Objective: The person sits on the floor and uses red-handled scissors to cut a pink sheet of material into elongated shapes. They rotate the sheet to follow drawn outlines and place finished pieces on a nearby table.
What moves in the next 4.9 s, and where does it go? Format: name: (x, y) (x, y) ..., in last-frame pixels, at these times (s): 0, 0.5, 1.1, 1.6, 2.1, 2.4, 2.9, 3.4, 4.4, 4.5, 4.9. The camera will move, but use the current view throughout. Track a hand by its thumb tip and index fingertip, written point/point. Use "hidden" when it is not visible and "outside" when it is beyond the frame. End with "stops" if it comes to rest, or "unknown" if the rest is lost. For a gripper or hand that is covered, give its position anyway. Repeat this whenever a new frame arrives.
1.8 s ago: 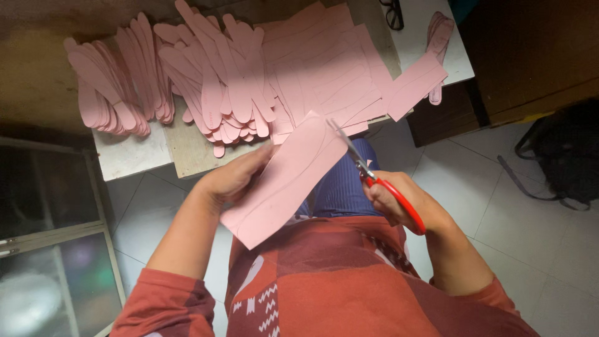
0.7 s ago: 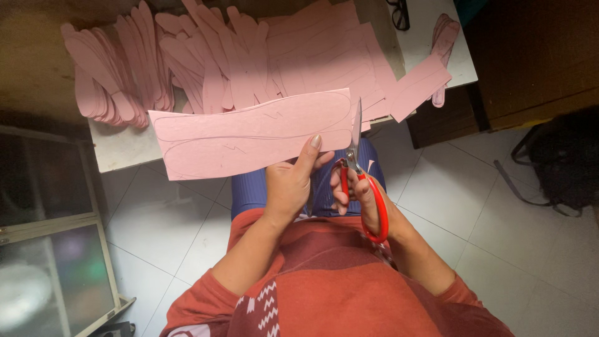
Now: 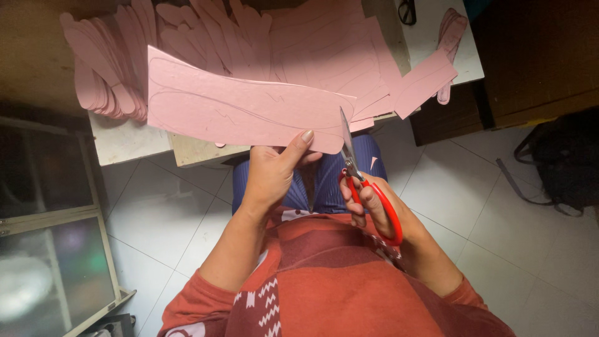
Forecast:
red-handled scissors: (357, 174) (351, 173) (352, 173) (347, 175) (347, 177) (349, 179) (353, 184) (353, 186) (356, 194) (356, 193) (352, 190)
pink sheet with drawn outlines: (251, 109) (249, 87) (255, 89) (242, 131) (242, 129) (242, 117) (242, 97) (258, 91) (274, 87) (276, 86) (290, 82)
left hand: (306, 134)/(312, 127) (323, 137)/(300, 116) (323, 142)/(302, 124) (321, 145)/(309, 152) (324, 144)/(319, 147) (322, 143)/(301, 142) (313, 142)/(298, 130) (322, 151)/(309, 130) (317, 159)/(311, 137) (314, 157)/(308, 138) (307, 141)/(300, 129)
right hand: (369, 188)/(347, 199) (357, 193)/(327, 183) (353, 207)/(325, 167) (343, 203)/(322, 179) (345, 204)/(332, 181) (347, 203)/(339, 190) (346, 203)/(352, 198) (349, 207)/(338, 185) (347, 208)/(363, 207) (345, 203)/(361, 206) (344, 198)/(353, 211)

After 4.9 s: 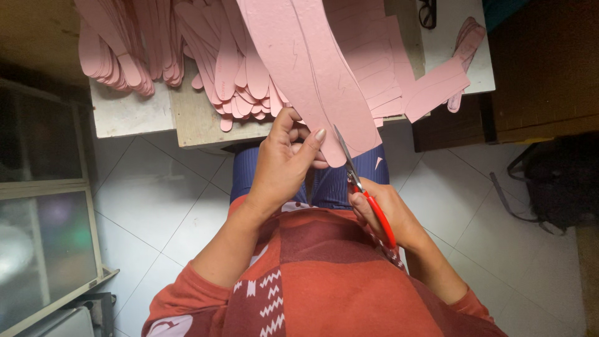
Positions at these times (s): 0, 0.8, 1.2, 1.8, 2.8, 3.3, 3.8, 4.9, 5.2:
red-handled scissors: (358, 185) (358, 184) (358, 189) (366, 196) (364, 199) (369, 194) (378, 211) (392, 228) (394, 231)
pink sheet with drawn outlines: (311, 70) (313, 75) (306, 80) (319, 94) (304, 94) (321, 107) (322, 112) (325, 124) (326, 125)
left hand: (322, 132)/(315, 119) (325, 134)/(319, 121) (310, 125)/(305, 110) (324, 141)/(320, 132) (299, 125)/(293, 111) (316, 139)/(313, 123) (318, 141)/(316, 124) (319, 141)/(315, 124) (318, 141)/(316, 130)
right hand: (351, 193)/(358, 206) (352, 191)/(362, 209) (349, 194)/(356, 211) (352, 196)/(357, 210) (365, 214)/(356, 219) (357, 209)/(356, 209) (361, 207)/(341, 185) (358, 213)/(350, 200) (356, 207)/(355, 206)

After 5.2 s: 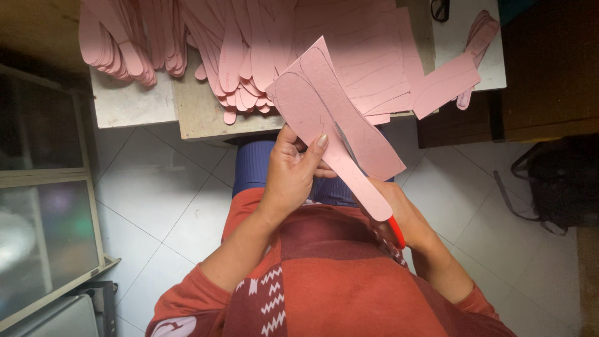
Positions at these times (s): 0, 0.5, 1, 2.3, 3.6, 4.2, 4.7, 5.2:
red-handled scissors: (395, 229) (394, 226) (382, 196) (373, 183) (373, 175) (376, 175) (372, 175) (374, 156)
pink sheet with drawn outlines: (331, 122) (336, 115) (320, 110) (337, 135) (349, 158) (348, 161) (339, 162) (344, 168)
left hand: (323, 137)/(320, 125) (312, 128)/(308, 109) (298, 125)/(290, 109) (321, 141)/(304, 111) (334, 131)/(325, 107) (332, 130)/(325, 106) (325, 115)/(324, 102) (346, 118)/(342, 113)
right hand: (358, 204)/(357, 203) (359, 195)/(365, 204) (371, 203)/(376, 217) (355, 201)/(342, 161) (361, 183)/(350, 164) (365, 178)/(363, 186) (364, 182)/(361, 187) (363, 168)/(356, 167)

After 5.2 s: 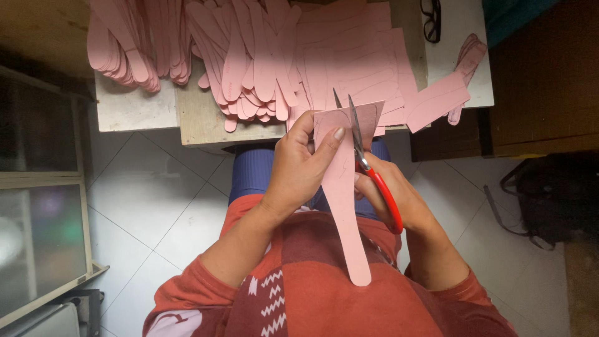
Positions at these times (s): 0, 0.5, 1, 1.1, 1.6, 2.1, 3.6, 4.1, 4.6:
red-handled scissors: (366, 168) (362, 150) (346, 67) (342, 58) (346, 103) (352, 149) (354, 156) (364, 154) (364, 157)
pink sheet with drawn outlines: (339, 178) (338, 163) (319, 90) (315, 82) (308, 125) (318, 171) (315, 173) (319, 181) (302, 179)
left hand: (341, 131)/(338, 127) (338, 113)/(335, 110) (320, 35)/(316, 21) (317, 32)/(315, 20) (316, 66)/(317, 49) (331, 118)/(332, 100) (330, 117)/(328, 97) (344, 128)/(342, 106) (335, 131)/(338, 110)
right hand: (356, 178)/(350, 177) (358, 159)/(357, 176) (342, 54)/(331, 97) (337, 43)/(328, 87) (342, 97)/(323, 112) (346, 163)/(325, 143) (350, 165)/(342, 171) (362, 166)/(338, 136) (363, 169)/(347, 169)

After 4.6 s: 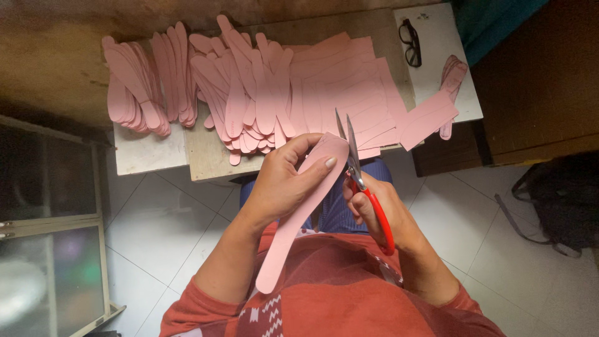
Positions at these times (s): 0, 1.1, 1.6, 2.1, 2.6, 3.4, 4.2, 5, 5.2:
red-handled scissors: (359, 183) (368, 198) (361, 183) (368, 185) (362, 192) (366, 205) (362, 202) stops
pink sheet with drawn outlines: (303, 208) (290, 210) (283, 161) (286, 164) (272, 159) (264, 148) (281, 120) (274, 115) (273, 113)
left hand: (330, 162)/(332, 142) (327, 178)/(331, 161) (333, 160)/(347, 170) (335, 160)/(347, 160) (323, 162)/(335, 159) (316, 167)/(326, 165) (332, 167)/(328, 156) (327, 165)/(321, 149) (324, 163)/(319, 147)
right hand: (358, 196)/(346, 195) (361, 207)/(369, 216) (363, 186)/(341, 196) (368, 199)/(337, 178) (368, 206)/(341, 200) (363, 212)/(371, 228) (363, 215)/(336, 201) (351, 209)/(356, 219) (350, 207)/(361, 219)

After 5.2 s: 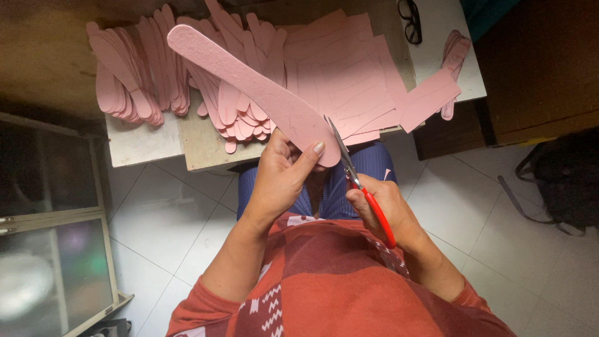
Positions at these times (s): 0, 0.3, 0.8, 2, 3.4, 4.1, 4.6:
red-handled scissors: (358, 183) (359, 181) (360, 183) (377, 158) (339, 173) (333, 179) (332, 180)
pink sheet with drawn outlines: (263, 94) (277, 95) (287, 95) (334, 116) (236, 144) (234, 164) (236, 162)
left hand: (320, 145)/(314, 128) (318, 145)/(311, 129) (324, 147)/(318, 128) (334, 161)/(336, 140) (295, 141)/(291, 126) (305, 147)/(293, 133) (305, 146)/(295, 131)
right hand: (348, 190)/(360, 203) (348, 190)/(346, 187) (350, 190)/(351, 197) (360, 165)/(358, 175) (341, 177)/(319, 182) (323, 188)/(319, 191) (329, 190)/(319, 193)

